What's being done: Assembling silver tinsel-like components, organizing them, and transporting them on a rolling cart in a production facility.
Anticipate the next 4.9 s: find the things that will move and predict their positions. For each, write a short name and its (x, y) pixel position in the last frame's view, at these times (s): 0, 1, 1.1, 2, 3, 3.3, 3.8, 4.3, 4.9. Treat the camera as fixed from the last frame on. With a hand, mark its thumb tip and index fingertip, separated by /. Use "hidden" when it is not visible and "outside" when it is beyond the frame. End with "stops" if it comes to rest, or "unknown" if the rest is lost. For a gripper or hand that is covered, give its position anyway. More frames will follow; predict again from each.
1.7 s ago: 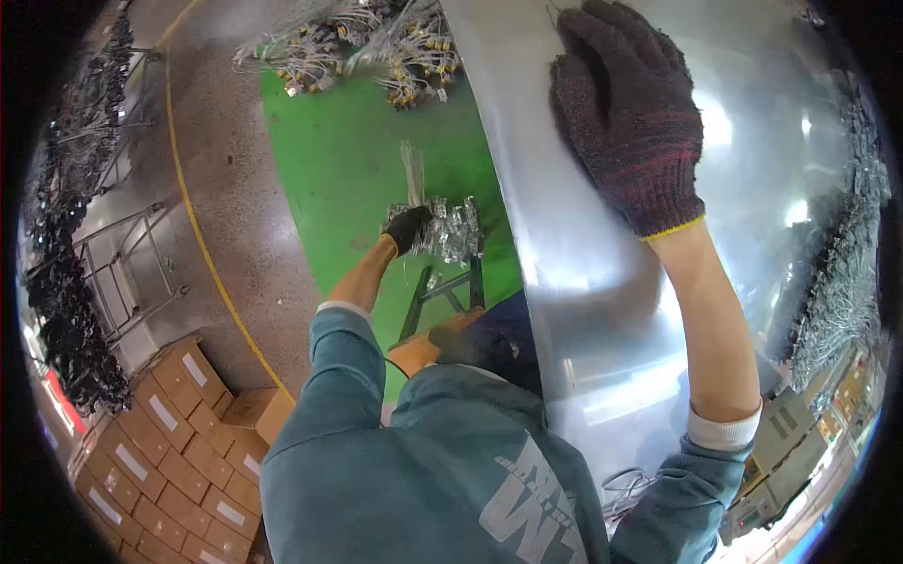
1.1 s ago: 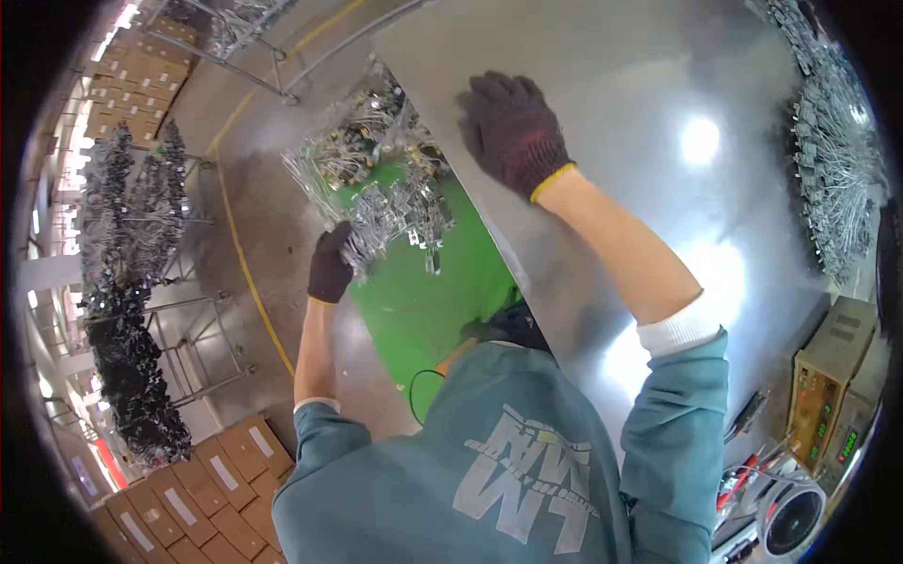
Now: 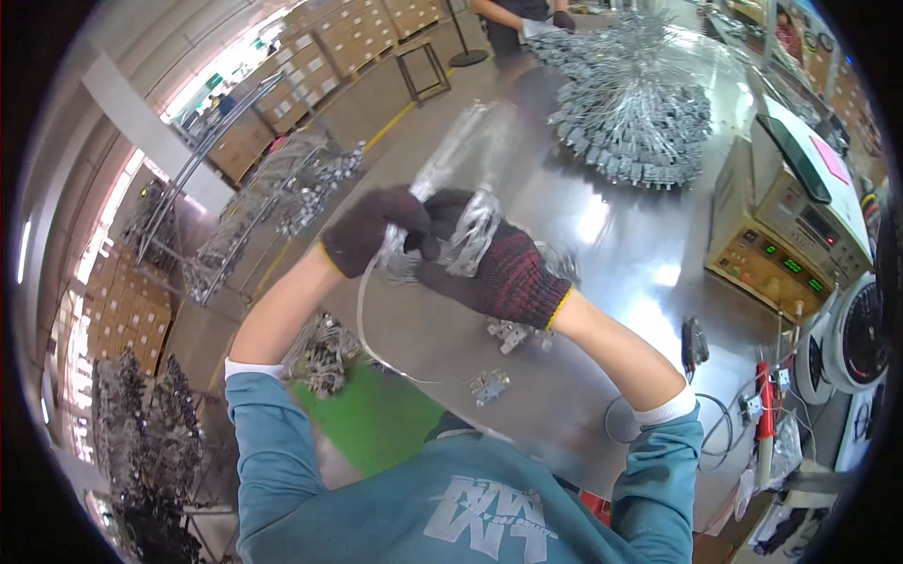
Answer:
bundle of silver wires with metal switch ends: (508, 275) (561, 237) (555, 233) (589, 246) (567, 217) (600, 218) (579, 246) (566, 228) (560, 245)
bundle of silver wires with metal switch ends: (416, 254) (457, 242) (456, 235) (382, 202) stops
left hand: (410, 209)/(421, 223) (430, 170)/(470, 150) (427, 169)/(470, 152) (362, 149)/(367, 125) (573, 172)/(598, 179) (560, 240)/(576, 209) (532, 256)/(531, 251) (523, 271)/(533, 254) (502, 231)/(517, 222)
right hand: (426, 276)/(422, 225) (488, 186)/(478, 166) (467, 196)/(456, 175) (577, 167)/(553, 188) (508, 310)/(499, 296) (515, 290)/(510, 271) (500, 294)/(502, 268) (513, 292)/(520, 263) (544, 299)/(556, 261)

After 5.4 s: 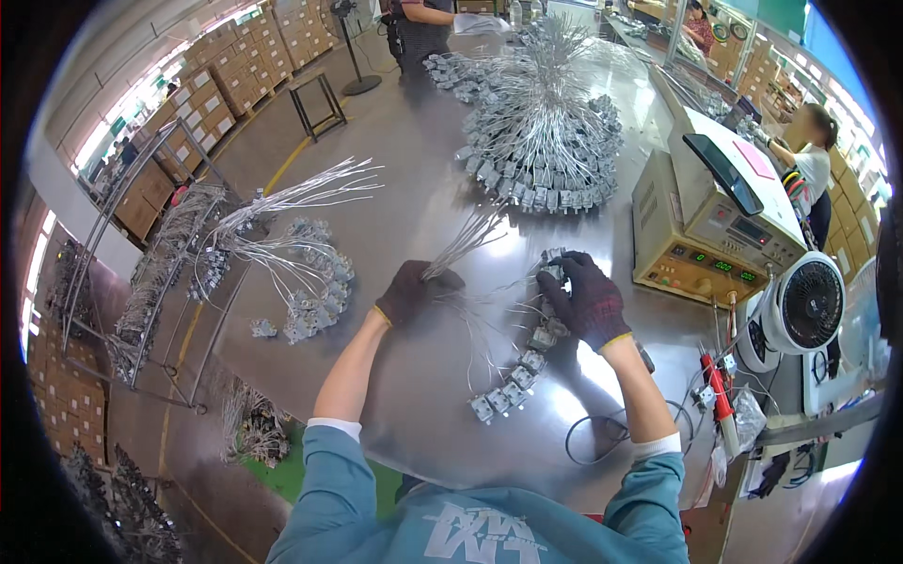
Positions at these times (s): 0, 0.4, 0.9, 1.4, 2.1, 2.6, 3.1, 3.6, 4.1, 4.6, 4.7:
bundle of silver wires with metal switch ends: (505, 324) (475, 327) (452, 339) (450, 365) (473, 380) (482, 384) (482, 357) stops
black test probe with cable: (645, 358) (645, 358) (645, 358) (645, 358) (645, 358) (645, 358) (645, 358) (619, 352) (623, 335) (595, 337) (596, 337)
left hand: (429, 291)/(453, 285) (430, 263)/(442, 273) (431, 276)/(433, 282) (431, 294)/(430, 270) (474, 373)/(500, 354) (493, 364)/(514, 349) (480, 336)/(510, 325) stops
right hand: (544, 283)/(559, 262) (525, 316)/(552, 327) (530, 292)/(539, 269) (508, 348)/(510, 332) (524, 336)/(519, 323) (548, 353)/(547, 336) (613, 376)/(629, 354) (596, 357)/(605, 337) (585, 343)/(590, 328) (565, 347)/(558, 332) (565, 348)/(558, 333)

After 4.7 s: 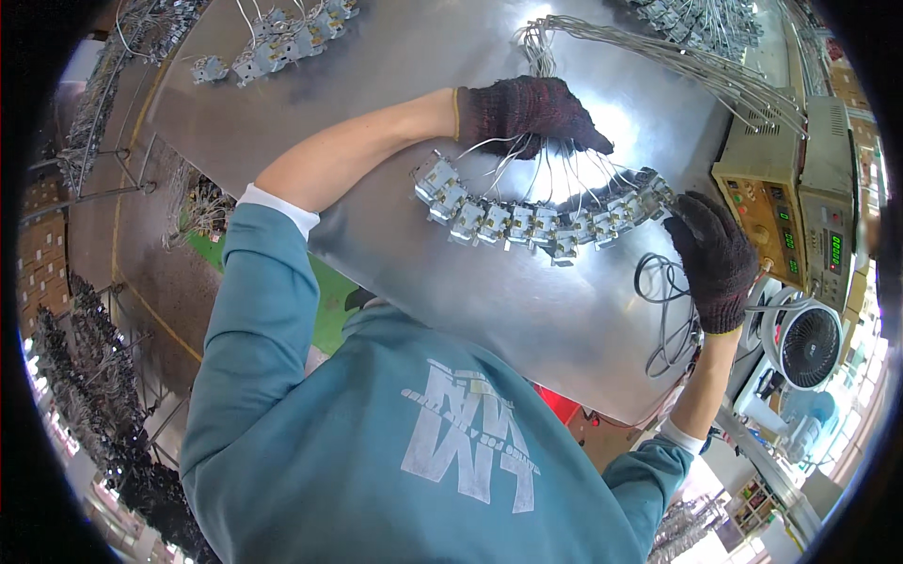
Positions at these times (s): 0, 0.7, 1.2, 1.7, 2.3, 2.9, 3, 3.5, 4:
black test probe with cable: (684, 223) (669, 224) (670, 234) (673, 247) (664, 257) (660, 259) (649, 257) (640, 261) (649, 258)
left hand: (543, 133)/(604, 146) (546, 131)/(609, 149) (544, 144)/(612, 152) (540, 144)/(626, 154) (538, 144)/(625, 151) (532, 142)/(616, 139) stops
right hand: (677, 227)/(683, 205) (665, 235)/(672, 208) (663, 242)/(670, 216) (661, 247)/(672, 222) (649, 253)/(659, 230) (641, 255)/(651, 233) (638, 254)/(646, 233) stops

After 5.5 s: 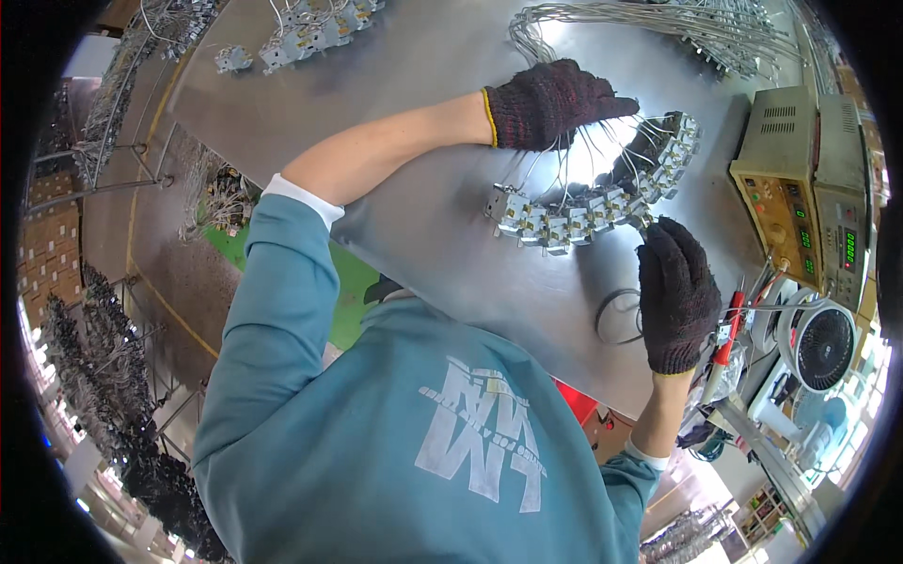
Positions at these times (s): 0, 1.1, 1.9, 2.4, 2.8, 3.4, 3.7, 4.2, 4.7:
bundle of silver wires with metal switch ends: (600, 162) (610, 157) (603, 160) (605, 160) (615, 149) (634, 135) (628, 127) (623, 128) (631, 129)
black test probe with cable: (653, 243) (635, 257) (631, 241) (643, 253) (638, 247) (666, 277) (650, 257) (634, 263) (616, 269)
left hand: (567, 119)/(638, 103) (581, 122)/(637, 100) (583, 120)/(624, 92) (587, 120)/(626, 89) (514, 203)/(633, 187) (566, 257)/(666, 216) (566, 254)/(664, 208) (571, 255)/(659, 208) (582, 255)/(661, 208)
right hand: (648, 253)/(653, 231) (631, 247)/(636, 223) (626, 251)/(629, 229) (633, 257)/(636, 232) (631, 255)/(630, 233) (647, 274)/(654, 248) (637, 266)/(640, 241) (624, 276)/(624, 252) (605, 282)/(607, 257)

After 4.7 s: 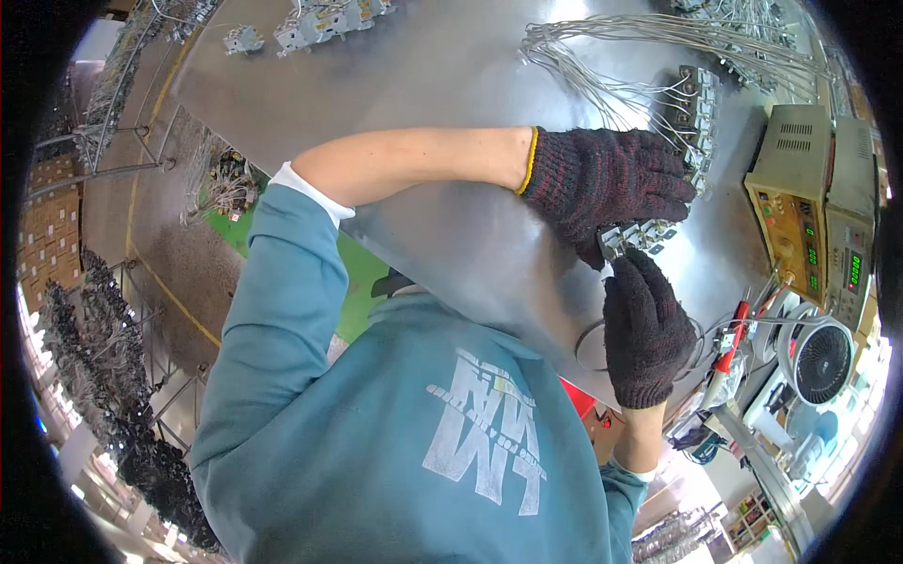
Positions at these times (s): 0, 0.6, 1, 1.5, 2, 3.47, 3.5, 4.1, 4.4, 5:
bundle of silver wires with metal switch ends: (660, 138) (657, 142) (620, 225) (633, 90) hidden hidden hidden hidden hidden hidden
bundle of silver wires with metal switch ends: (325, 17) (325, 17) (325, 17) (325, 17) (325, 17) (731, 149) (767, 163) (818, 283) (826, 163) (686, 137)
black test probe with cable: (625, 271) (711, 271) stops
left hand: (598, 259)/(681, 218) (606, 163)/(658, 81) (621, 153)/(638, 132) (592, 63)/(608, 42) (600, 75)/(630, 61) unknown
right hand: (621, 289)/(625, 265) (730, 285)/(744, 261) (635, 203)/(664, 129) (622, 48)/(646, 48) (545, 92)/(552, 37) (701, 340)/(815, 197) (702, 371)/(849, 207) (767, 254)/(820, 217) (748, 157)/(747, 133) (579, 164)/(570, 145)

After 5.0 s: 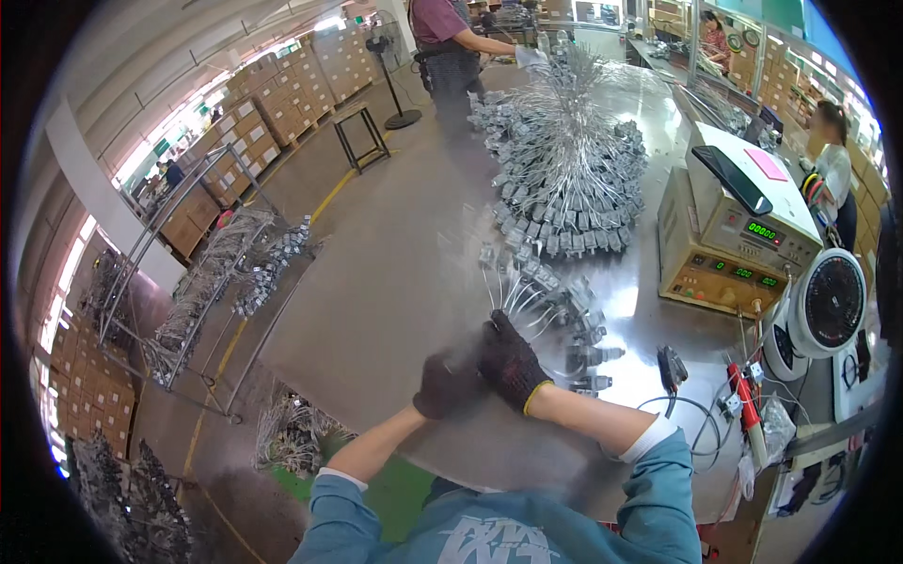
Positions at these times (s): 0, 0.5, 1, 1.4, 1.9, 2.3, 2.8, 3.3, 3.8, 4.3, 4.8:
bundle of silver wires with metal switch ends: (529, 307) (521, 303) (548, 336) (582, 344) (535, 323) (522, 320) (524, 321) (515, 318) (504, 331) (507, 332) (505, 341)
left hand: (479, 364)/(485, 343) (464, 337)/(471, 334) (483, 360)/(494, 347) (517, 309)/(525, 285) (456, 272)/(460, 258) (452, 270)/(458, 258) (457, 263)/(458, 249) (463, 262)/(462, 248) (464, 257)/(467, 253) (465, 260)/(469, 249) (464, 268)/(470, 255)
right hand: (480, 356)/(475, 350) (468, 339)/(466, 339) (499, 382)/(501, 376) (525, 422)/(523, 392) (507, 402)/(514, 357) (473, 393)/(479, 355) (510, 387)/(511, 351) (566, 304)/(575, 274) (548, 335)/(556, 313) (568, 316)/(573, 300) (568, 291)/(583, 272)

